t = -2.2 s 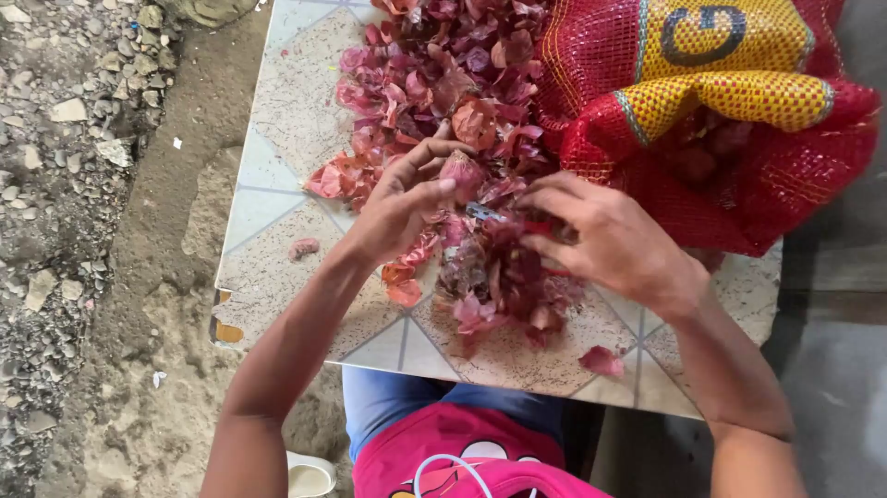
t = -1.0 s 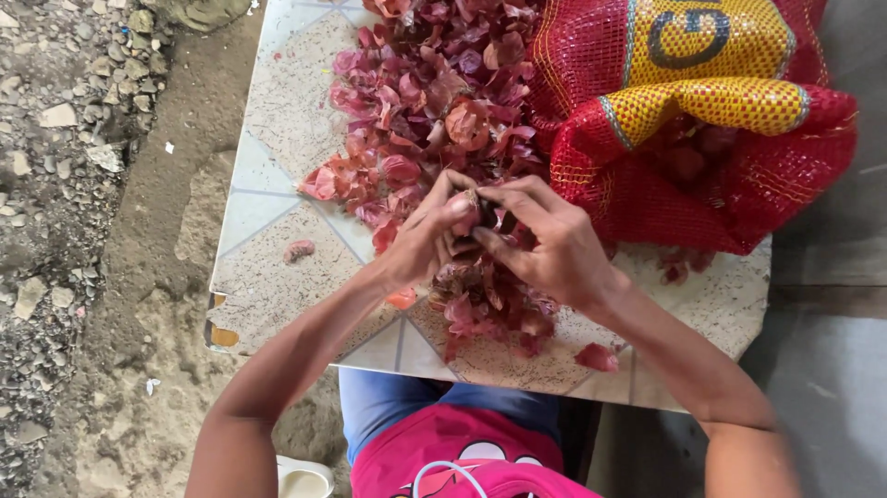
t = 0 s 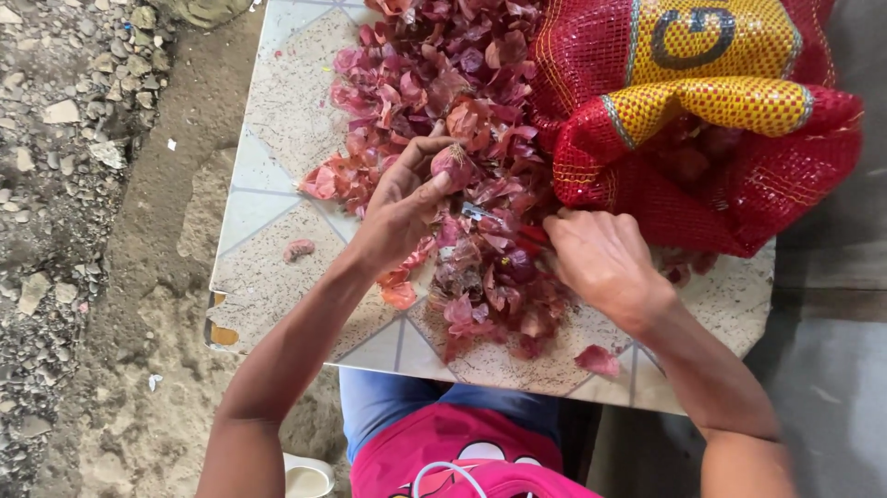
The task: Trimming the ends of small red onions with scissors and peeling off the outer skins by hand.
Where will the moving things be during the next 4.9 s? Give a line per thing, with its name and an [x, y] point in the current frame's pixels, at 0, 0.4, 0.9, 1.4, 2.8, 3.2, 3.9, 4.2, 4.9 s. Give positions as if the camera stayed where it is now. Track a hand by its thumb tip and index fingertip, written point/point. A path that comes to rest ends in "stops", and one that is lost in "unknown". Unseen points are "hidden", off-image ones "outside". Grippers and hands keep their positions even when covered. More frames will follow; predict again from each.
red-handled scissors: [504, 224] [519, 197] [517, 181] [511, 188] [517, 191] [532, 178] [512, 189] stops
small pinkish-red onion: [452, 169] [426, 146] [432, 149] [449, 169] [454, 171] [446, 163] [456, 169] [454, 171] [448, 172]
left hand: [442, 178]/[452, 148] [424, 155]/[429, 125] [413, 149]/[436, 120] [447, 194]/[446, 148] [461, 201]/[450, 154] [456, 191]/[438, 143] [457, 197]/[442, 157] [455, 196]/[441, 159] [463, 200]/[447, 148]
right hand: [560, 252]/[564, 243] [549, 234]/[568, 224] [528, 238]/[562, 207] [519, 237]/[562, 209] [534, 223]/[572, 199] [545, 200]/[574, 212] [523, 215]/[563, 196] [533, 208]/[565, 204] [522, 217]/[562, 196]

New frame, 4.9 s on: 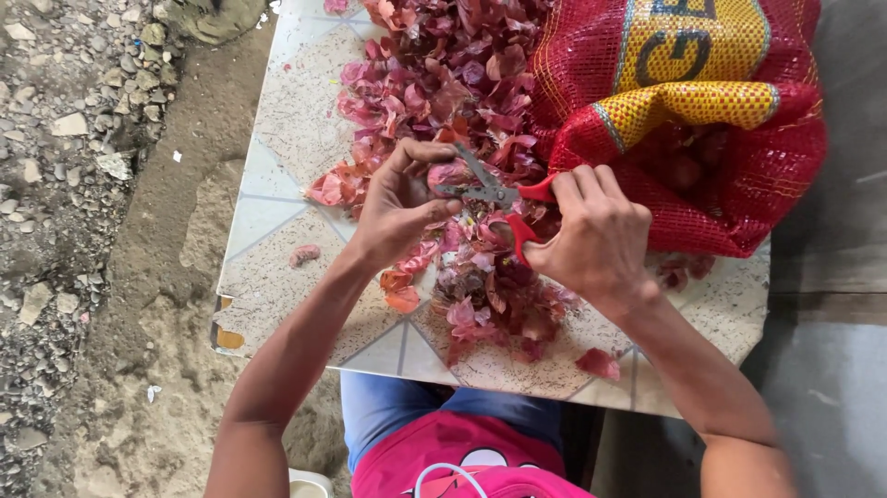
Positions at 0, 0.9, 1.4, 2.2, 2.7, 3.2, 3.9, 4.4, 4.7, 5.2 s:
red-handled scissors: [509, 198] [513, 203] [511, 205] [528, 213] [528, 213] [528, 213] [528, 213] [528, 213] [528, 213] hidden
small pinkish-red onion: [449, 178] [447, 164] [450, 176] [488, 204] [497, 222] [496, 219] [491, 209] [487, 206] [489, 204] [474, 201]
left hand: [463, 205]/[448, 155] [443, 189]/[438, 151] [457, 201]/[435, 162] [485, 231]/[482, 176] [501, 241]/[503, 190] [495, 237]/[486, 194] [486, 230]/[479, 190] [490, 231]/[492, 180] [489, 229]/[485, 162] [476, 217]/[479, 179]
right hand: [520, 222]/[558, 202] [530, 242]/[552, 217] [518, 239]/[551, 234] [524, 227]/[531, 192] [512, 227]/[508, 210] [516, 215]/[509, 207] [509, 211]/[513, 205] [515, 216]/[516, 207] [511, 219]/[503, 176] [490, 233]/[486, 179]

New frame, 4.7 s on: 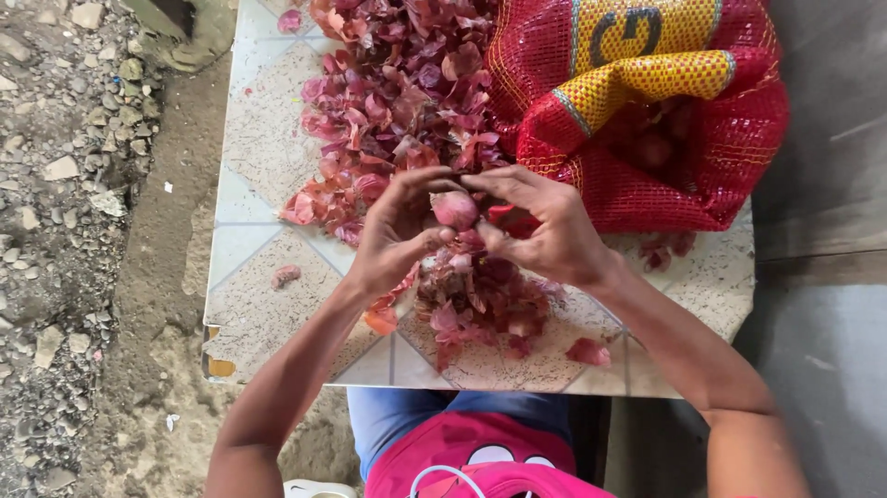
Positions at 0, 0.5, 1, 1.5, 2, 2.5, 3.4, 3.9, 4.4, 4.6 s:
small pinkish-red onion: [455, 209] [440, 207] [403, 205] [437, 213] [446, 218] [449, 222] [453, 208] [453, 217] [460, 221] [460, 224]
left hand: [456, 233]/[446, 167] [444, 222]/[444, 184] [418, 210]/[411, 190] [414, 203]/[444, 195] [440, 217]/[467, 189] [451, 235]/[448, 203] [430, 212]/[451, 186] [445, 220]/[453, 197] [455, 229]/[464, 206] [454, 230]/[466, 207]
right hand: [476, 221]/[461, 180] [460, 237]/[445, 185] [454, 237]/[447, 216] [459, 231]/[457, 215] [469, 221]/[464, 211] [467, 232]/[479, 223] [473, 227]/[478, 209] [471, 234]/[464, 219] [470, 246]/[474, 229] [473, 237]/[476, 225]

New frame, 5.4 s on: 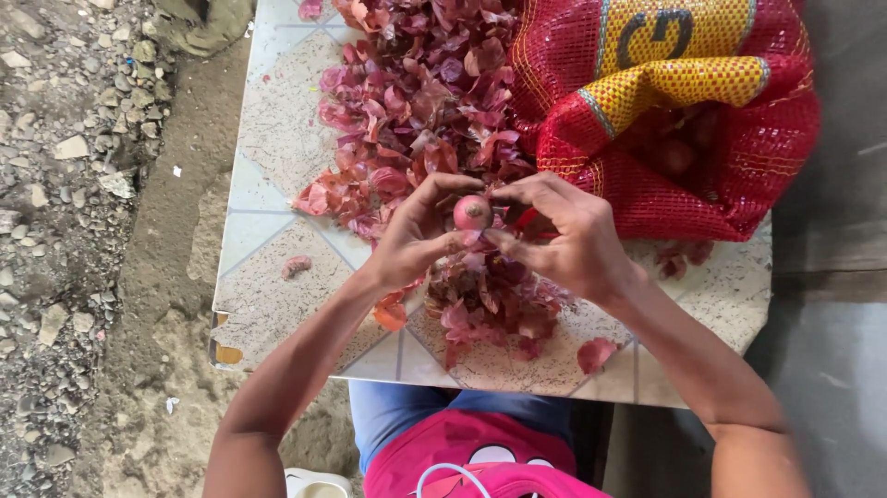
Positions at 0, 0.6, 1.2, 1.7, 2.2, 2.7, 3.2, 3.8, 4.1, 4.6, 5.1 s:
small pinkish-red onion: [473, 213] [475, 221] [479, 222] [475, 221] [464, 216] [454, 188] [466, 201] [468, 204] [463, 197] [479, 232] hidden
left hand: [476, 241]/[476, 184] [481, 244]/[468, 199] [473, 236]/[496, 197] [476, 240]/[478, 192] [471, 234]/[469, 177] [435, 197]/[447, 166] [457, 213]/[468, 183] [470, 223]/[462, 189] [461, 214]/[446, 182] [461, 227]/[461, 202] [447, 190]/[455, 183]
right hand: [484, 228]/[493, 192] [491, 219]/[490, 211] [498, 220]/[498, 216] [503, 219]/[501, 211] [499, 224]/[497, 218] [513, 221]/[509, 216] [469, 270]/[508, 152] [477, 222]/[489, 207] [493, 224]/[513, 232] [477, 255]/[462, 214] unknown

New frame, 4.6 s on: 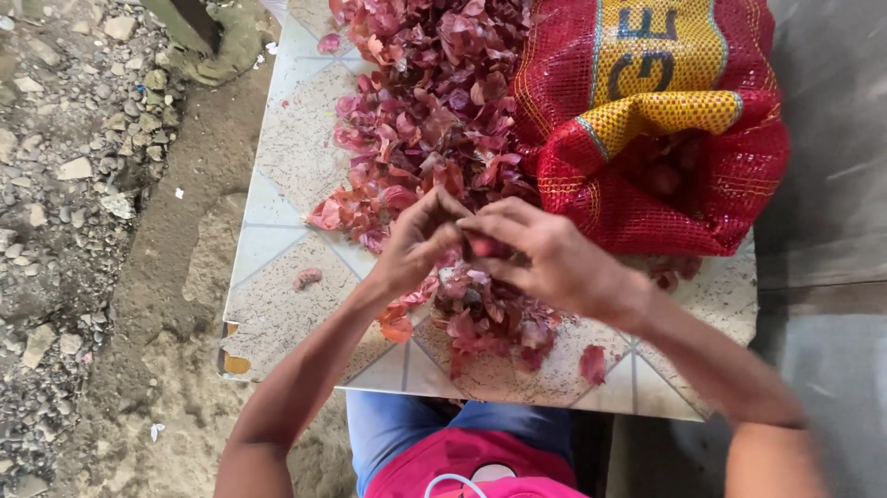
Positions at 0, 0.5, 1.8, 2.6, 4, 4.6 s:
red-handled scissors: [519, 232] [519, 232] [541, 195] [556, 186] [484, 239] [471, 230]
left hand: [465, 241]/[465, 219] [452, 208]/[460, 202] [491, 278]/[505, 248] [500, 277]/[509, 238] [461, 233]/[469, 226] [439, 213]/[450, 217]

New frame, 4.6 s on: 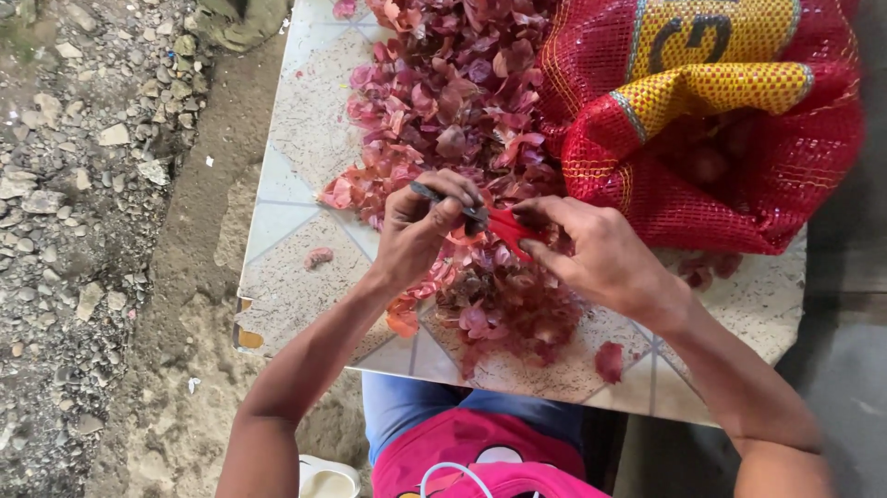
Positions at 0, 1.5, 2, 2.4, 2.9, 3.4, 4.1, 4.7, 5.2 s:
red-handled scissors: [488, 219] [504, 193] [508, 196] [506, 198] [505, 195] [509, 197] [505, 219] [501, 228] [501, 228]
small dark purple onion: hidden hidden [461, 174] [464, 175] [450, 172] [457, 181] [445, 156] [498, 211] [503, 214]
left hand: [454, 199]/[466, 202] [434, 173]/[456, 134] [443, 178]/[461, 157] [445, 178]/[456, 159] [444, 177]/[443, 152] [468, 198]/[448, 158] [420, 169]/[441, 122] [489, 234]/[489, 189] [494, 239]/[485, 196]
right hand: [521, 240]/[514, 211] [513, 240]/[552, 188] [512, 236]/[552, 180] [513, 241]/[549, 178] [518, 231]/[539, 190] [516, 223]/[537, 184] [541, 244]/[537, 208] [494, 260]/[517, 191] [524, 224]/[515, 191]

